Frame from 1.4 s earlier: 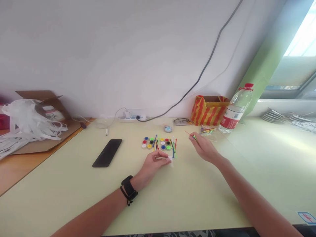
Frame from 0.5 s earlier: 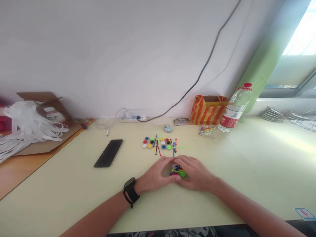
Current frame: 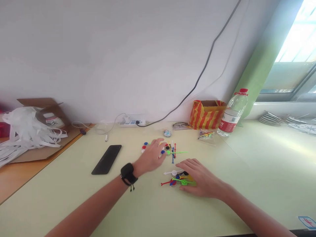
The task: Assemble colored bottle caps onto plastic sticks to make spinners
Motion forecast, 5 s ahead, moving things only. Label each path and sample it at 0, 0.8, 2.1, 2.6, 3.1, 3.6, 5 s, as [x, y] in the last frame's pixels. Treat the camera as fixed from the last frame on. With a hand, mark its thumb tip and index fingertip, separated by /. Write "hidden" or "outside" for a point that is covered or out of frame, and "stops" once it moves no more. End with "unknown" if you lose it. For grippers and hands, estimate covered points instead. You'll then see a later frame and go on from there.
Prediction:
clear plastic zip bag: hidden [158, 129] [159, 124] [169, 124] [168, 128] [171, 129] [165, 137]
left hand: [167, 153]/[169, 145] [159, 133]/[158, 135] [159, 122]/[158, 121] [163, 134]/[164, 129] [162, 128]/[161, 119] [162, 127]/[163, 126] [164, 142]/[173, 134]
right hand: [182, 188]/[176, 169] [186, 138]/[184, 140] [180, 143]/[176, 139] [183, 118]/[175, 121] [177, 123]/[181, 123] [179, 123]/[182, 122] [174, 145]/[168, 147]

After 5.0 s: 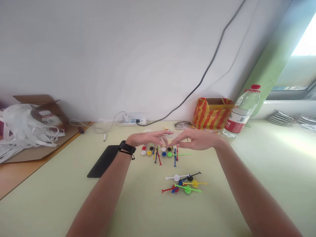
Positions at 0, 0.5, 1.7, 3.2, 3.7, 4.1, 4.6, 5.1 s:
blue arrow spinner: [180, 183] [180, 183] [180, 183] [181, 119] [185, 114] [172, 131] [156, 130] hidden
black arrow spinner: [190, 178] [190, 178] [190, 178] [180, 128] [163, 140] hidden hidden hidden
yellow arrow spinner: [195, 184] [195, 184] [195, 184] [195, 184] [195, 184] [195, 184] [195, 184] [173, 167]
clear plastic zip bag: [167, 138] [157, 131] hidden [166, 137] [167, 136] [164, 136] [156, 123] [161, 130]
left hand: [165, 144]/[175, 135] [156, 140]/[160, 120] unknown
right hand: [177, 148]/[170, 150] [179, 174]/[178, 171] [184, 119]/[184, 119] [182, 123]/[179, 116] [187, 112]/[186, 114] [178, 122]/[173, 124] [187, 154]/[185, 152] [177, 172]/[172, 164]

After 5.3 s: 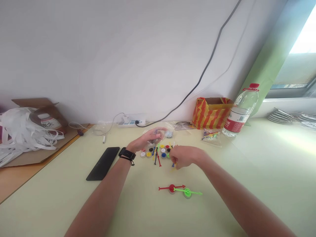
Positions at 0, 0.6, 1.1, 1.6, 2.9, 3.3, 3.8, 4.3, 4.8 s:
green arrow spinner: [188, 192] [188, 192] [188, 192] [188, 192] [188, 134] [179, 139] [172, 152] hidden hidden
red arrow spinner: [172, 188] [172, 188] [172, 188] [172, 188] [191, 120] [177, 129] [178, 128] [176, 143] [170, 147]
yellow arrow spinner: [175, 165] [191, 122] [168, 139] [154, 124] [177, 156] [174, 153] hidden hidden hidden
clear plastic zip bag: [159, 133] [164, 138] [165, 138] [154, 120] [174, 150] [172, 149] stops
left hand: [161, 135]/[168, 131] [166, 143]/[174, 137] [168, 142]/[175, 136] [142, 114]/[160, 114] [178, 138]/[175, 135] [174, 137]/[169, 138] [172, 135]/[177, 136] [174, 141]/[171, 144] [169, 139]/[168, 141]
right hand: [179, 169]/[176, 165] [194, 122]/[192, 122] [178, 124]/[174, 127] [178, 196]/[173, 184] [187, 124]/[191, 126] [177, 132]/[180, 137] [176, 129]/[180, 131] [176, 137]/[179, 143] [180, 141]/[185, 143]

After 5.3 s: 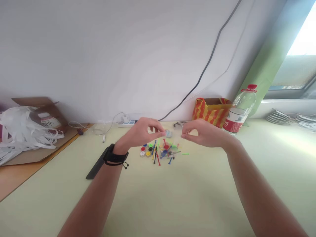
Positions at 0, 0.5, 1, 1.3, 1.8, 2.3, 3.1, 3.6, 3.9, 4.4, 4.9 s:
red arrow spinner: [166, 146] [168, 144] [168, 147] [169, 145] [171, 142] [168, 137] [167, 136] [167, 136] [165, 135] [165, 132] [164, 134]
clear plastic zip bag: [170, 146] [170, 145] [170, 147] [170, 147] [174, 143] [170, 137] [169, 136] [169, 137] [168, 135] [168, 132] [167, 135]
left hand: [166, 134]/[164, 138] [168, 132]/[166, 136] [171, 133]/[169, 137] [172, 133]/[169, 138] [170, 132]/[164, 126] [164, 124]/[163, 118] [159, 120]/[163, 121] [163, 125]/[163, 124] stops
right hand: [182, 136]/[186, 141] [178, 138]/[177, 137] [173, 145]/[169, 142] [177, 146]/[180, 148] [181, 133]/[180, 128] [179, 124]/[181, 125] [183, 120]/[179, 122] [179, 124]/[178, 121] [180, 123]/[179, 124] [178, 125]/[177, 123] [179, 126]/[177, 124]

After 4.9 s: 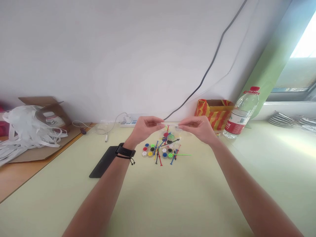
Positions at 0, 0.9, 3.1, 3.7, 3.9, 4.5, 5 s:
red arrow spinner: [166, 135] [171, 142] hidden hidden hidden hidden hidden
clear plastic zip bag: [170, 136] [175, 144] [212, 136] stops
green round cap: [170, 155] hidden hidden [186, 165] [179, 166] hidden hidden
blue arrow stick: [172, 159] hidden hidden [192, 168] [193, 168] [197, 167] [197, 167]
left hand: [165, 127]/[165, 123] [173, 131]/[172, 133] [146, 221]/[170, 179] [186, 174]/[190, 163] [182, 169]/[184, 167] [180, 165]/[182, 163] [180, 166]/[181, 165]
right hand: [181, 127]/[179, 125] [180, 132]/[181, 138] [170, 154]/[167, 154] [192, 157]/[186, 155] [193, 158]/[189, 157] [193, 159]/[191, 161] [192, 156]/[192, 158]

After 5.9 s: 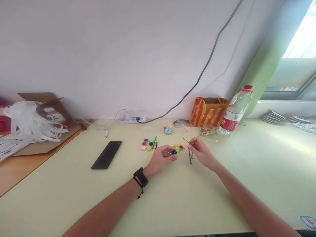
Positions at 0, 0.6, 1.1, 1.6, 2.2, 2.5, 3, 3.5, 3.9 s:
black round cap: [174, 152] [175, 152] [176, 153] [176, 152] [176, 151] [179, 154] [200, 137] [203, 145] hidden
black arrow stick: [188, 142] [179, 152] [175, 154] [178, 152] [178, 152] [180, 155] [200, 134] [202, 144] [207, 147]
blue round cap: hidden hidden hidden hidden hidden hidden [166, 148] [170, 154] [172, 154]
left hand: [178, 157]/[176, 153] [179, 156]/[180, 152] [180, 157]/[177, 155] [176, 153]/[176, 148] [176, 153]/[175, 148] [180, 159]/[179, 153] [168, 152]/[168, 146] [171, 157]/[171, 154] [174, 157]/[176, 153]
right hand: [188, 144]/[190, 145] [180, 154]/[176, 150] [181, 152]/[180, 151] [183, 150]/[181, 144] [184, 149]/[188, 158] [180, 152]/[181, 158] [200, 136]/[200, 138] [201, 144]/[201, 144] [189, 154]/[189, 157]

